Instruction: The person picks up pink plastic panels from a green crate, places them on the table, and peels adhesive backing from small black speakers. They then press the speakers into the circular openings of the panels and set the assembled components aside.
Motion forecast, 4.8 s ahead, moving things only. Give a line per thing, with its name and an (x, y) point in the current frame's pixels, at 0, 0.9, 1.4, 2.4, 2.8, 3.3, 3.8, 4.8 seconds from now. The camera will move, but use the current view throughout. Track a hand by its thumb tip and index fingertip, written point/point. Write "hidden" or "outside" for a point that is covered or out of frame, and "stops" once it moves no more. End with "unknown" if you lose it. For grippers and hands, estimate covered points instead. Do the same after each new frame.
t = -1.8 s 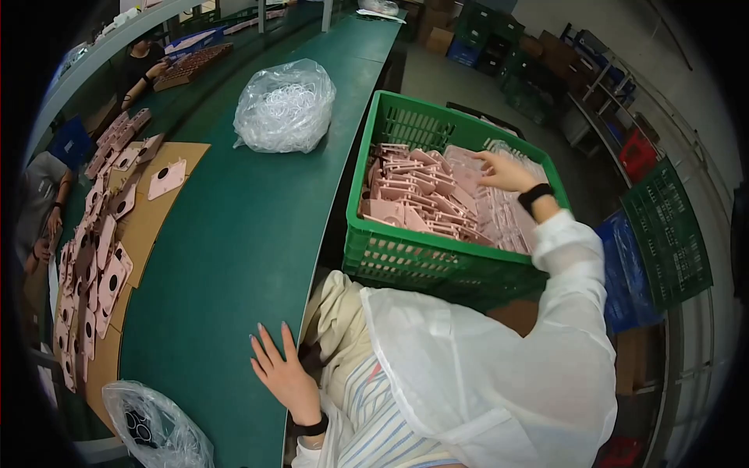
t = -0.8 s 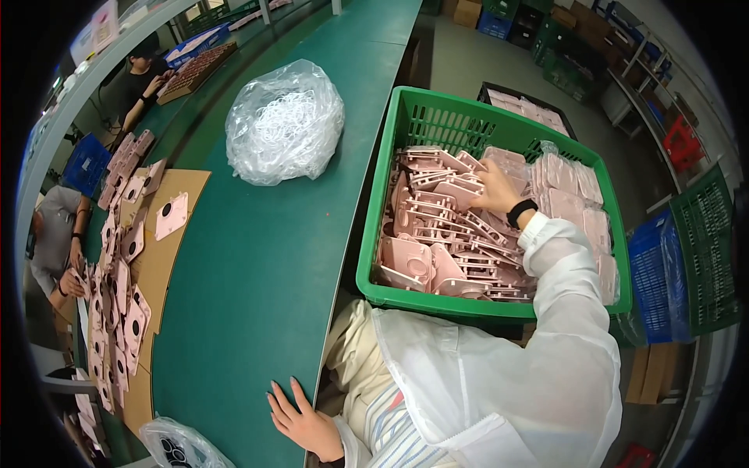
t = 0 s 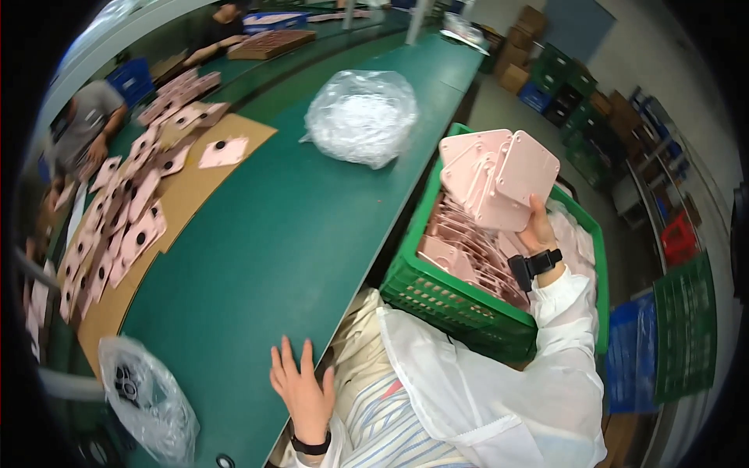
pink plastic panel: hidden (175, 307) (165, 318) stops
pink plastic panel: hidden (223, 275) (215, 283) (201, 276) stops
pink plastic panel: (528, 168) (246, 213) (261, 157) (252, 259) (268, 169) stops
pink plastic panel: hidden hidden hidden (257, 299) (244, 288) (269, 265) (257, 258) (257, 258)
pink plastic panel: hidden hidden hidden (265, 323) (250, 342) (241, 350) (226, 340) (203, 358)
pink plastic panel: hidden hidden hidden hidden hidden (275, 358) (274, 352) (242, 303)
pink plastic panel: hidden hidden hidden hidden hidden hidden (262, 382) (211, 426)
left hand: (311, 370)/(302, 341) (211, 314)/(166, 309) (236, 312)/(201, 299) (258, 327)/(238, 320) (272, 369)/(234, 351) (261, 383)/(229, 370) (267, 380)/(234, 366) (201, 441)/(182, 434)
right hand: (531, 195)/(517, 182) (259, 217)/(253, 223) (268, 169)/(260, 177) (263, 247)/(258, 245) (285, 171)/(270, 149) (315, 260)/(285, 254) (281, 322)/(245, 326) (261, 280)/(255, 255)

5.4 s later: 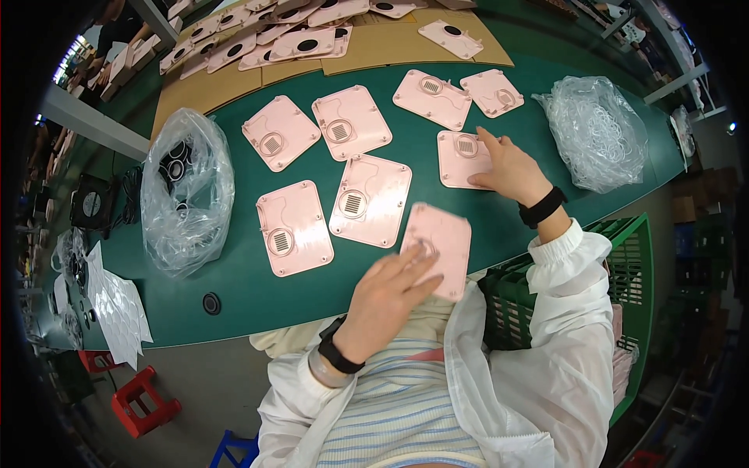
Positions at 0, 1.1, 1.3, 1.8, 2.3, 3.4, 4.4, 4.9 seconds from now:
pink plastic panel: (491, 92) (481, 85) (463, 97) stops
pink plastic panel: (470, 160) (442, 156) stops
bunch of small black speakers: hidden hidden hidden hidden (181, 150) (154, 163) (358, 214) (362, 208)
left hand: (416, 292)/(435, 274) (213, 194)/(209, 175) (178, 173)/(179, 158) (189, 168)/(182, 131) (188, 166)/(172, 135) (159, 158)/(155, 155) (327, 214)/(341, 179) (331, 216)/(342, 173)
right hand: (481, 172)/(483, 132) (485, 104)/(487, 87) (486, 108)/(485, 87) (483, 122)/(478, 96) (479, 136)/(471, 110) (479, 137)/(470, 115) (389, 251)/(374, 207) (399, 222)/(391, 191)

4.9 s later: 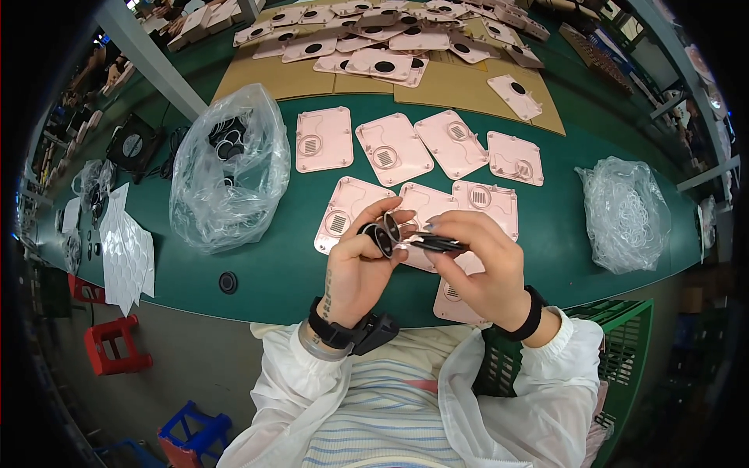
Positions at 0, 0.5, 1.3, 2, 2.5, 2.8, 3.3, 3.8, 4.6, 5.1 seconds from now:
bunch of small black speakers: (404, 239) (400, 255) (402, 274) (393, 274) (389, 259) (386, 261) (386, 265) (384, 264) (396, 273) (395, 273)
small round black speaker: hidden hidden (441, 219) (434, 227) (433, 226) (419, 232) (419, 237) (418, 234) (421, 240) (423, 243)
left hand: (373, 237)/(391, 200) (386, 224)/(431, 205) (400, 233)/(421, 226) (408, 234)/(417, 229) (419, 251)/(421, 244) (416, 249)/(415, 245) (418, 253)/(416, 251) (415, 251)/(414, 249) (419, 260)/(413, 252) (419, 260)/(413, 255)
right hand: (434, 261)/(437, 231) (422, 276)/(412, 255) (456, 242)/(452, 233) (448, 253)/(445, 245) (448, 254)/(443, 239) (439, 254)/(436, 238) (439, 254)/(438, 244) (432, 257)/(433, 248) (438, 258)/(437, 243) (432, 254)/(441, 228)

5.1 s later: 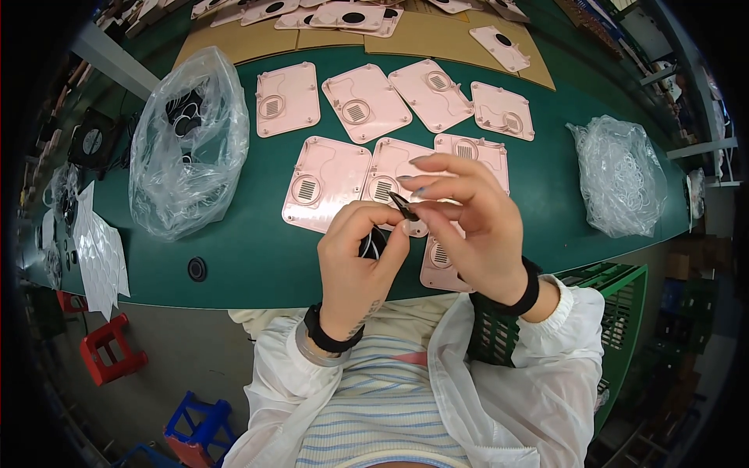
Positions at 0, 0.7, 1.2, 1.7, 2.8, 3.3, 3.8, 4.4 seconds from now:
bunch of small black speakers: (373, 243) (364, 253) hidden hidden (399, 290) (396, 275) (387, 283) (379, 273)
small round black speaker: (404, 207) (434, 205) (446, 257) stops
small round black speaker: hidden hidden hidden hidden hidden (408, 257) (421, 241) (409, 242)
left hand: (400, 227)/(393, 221) (403, 256)/(409, 240) (415, 313)/(430, 285) (410, 316)/(426, 281) (425, 276)/(435, 260) (380, 231)/(414, 222) (404, 258)/(418, 253) (411, 260)/(408, 257)
right hand: (416, 220)/(425, 189) (458, 210)/(458, 197) (457, 254)/(460, 249) (454, 253)/(457, 249) (444, 247)/(462, 227) (423, 271)/(428, 255) (447, 267)/(446, 259) (429, 257)/(424, 243)

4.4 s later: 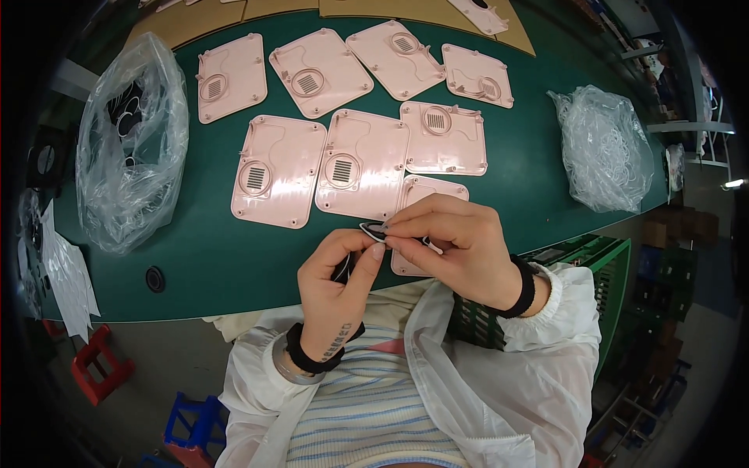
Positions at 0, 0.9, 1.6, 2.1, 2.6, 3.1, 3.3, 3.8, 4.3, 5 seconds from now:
small round black speaker: (374, 230) (372, 231) (379, 219) (393, 224) (400, 234) (356, 166) (347, 170) (347, 172) (347, 165) (354, 160)
left hand: (378, 250)/(375, 246) (376, 248)/(372, 244) (376, 248)/(371, 240) (382, 250)/(378, 243) (381, 250)/(388, 254) (341, 240)/(341, 204) (336, 248)/(333, 203) (339, 247)/(335, 202) (337, 239)/(335, 197) (350, 216)/(347, 182)
right hand: (399, 246)/(392, 231) (398, 249)/(391, 235) (401, 244)/(401, 230) (434, 191)/(425, 179) (475, 231)/(456, 204) (373, 169)/(379, 161) (359, 167)/(366, 162) (357, 170)/(365, 165) (350, 168)/(378, 149) (361, 166)/(377, 143)

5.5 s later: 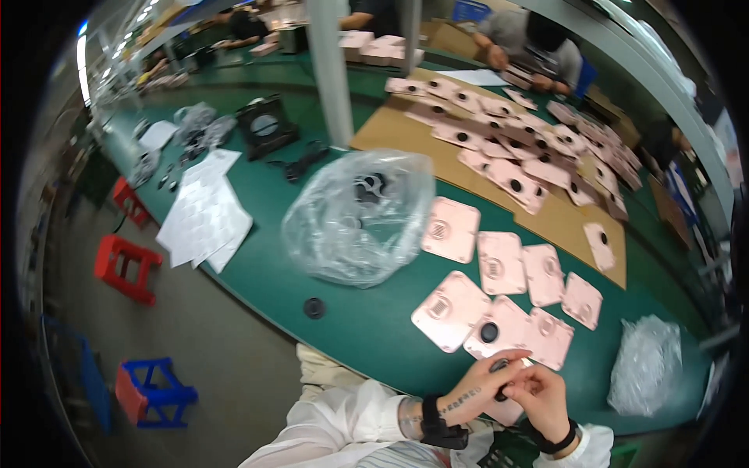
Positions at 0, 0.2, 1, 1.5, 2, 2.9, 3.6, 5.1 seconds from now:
bunch of small black speakers: (500, 377) (501, 380) (501, 381) (495, 375) (482, 368) (483, 379) (482, 368) hidden
small round black speaker: hidden hidden (531, 360) (529, 358) (512, 358) (508, 360) (514, 367) (543, 321)
left hand: (521, 365)/(532, 359) (520, 361)/(529, 360) (519, 362)/(523, 362) (517, 364)/(517, 367) (505, 368)/(505, 367) (500, 372)/(501, 366) (501, 366)/(503, 370) (515, 343)/(530, 326)
right hand: (507, 387)/(513, 379) (512, 392)/(517, 383) (540, 364)/(540, 365) (537, 364)/(541, 361) (521, 372)/(522, 365) (511, 377)/(517, 369) (557, 379)/(567, 358) (548, 324)/(549, 324)

